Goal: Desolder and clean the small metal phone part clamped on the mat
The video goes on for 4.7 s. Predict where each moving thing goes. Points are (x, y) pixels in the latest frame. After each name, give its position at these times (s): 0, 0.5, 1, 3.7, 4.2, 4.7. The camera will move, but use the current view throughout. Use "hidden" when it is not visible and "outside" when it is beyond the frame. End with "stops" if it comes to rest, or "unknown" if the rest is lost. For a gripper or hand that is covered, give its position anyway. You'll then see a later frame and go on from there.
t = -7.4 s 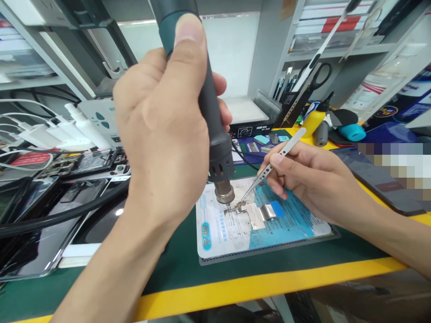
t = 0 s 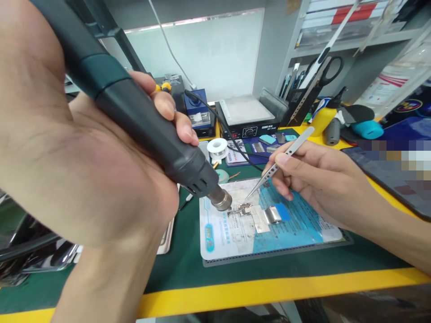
black hot air gun: hidden (171, 110) (189, 103) hidden hidden hidden

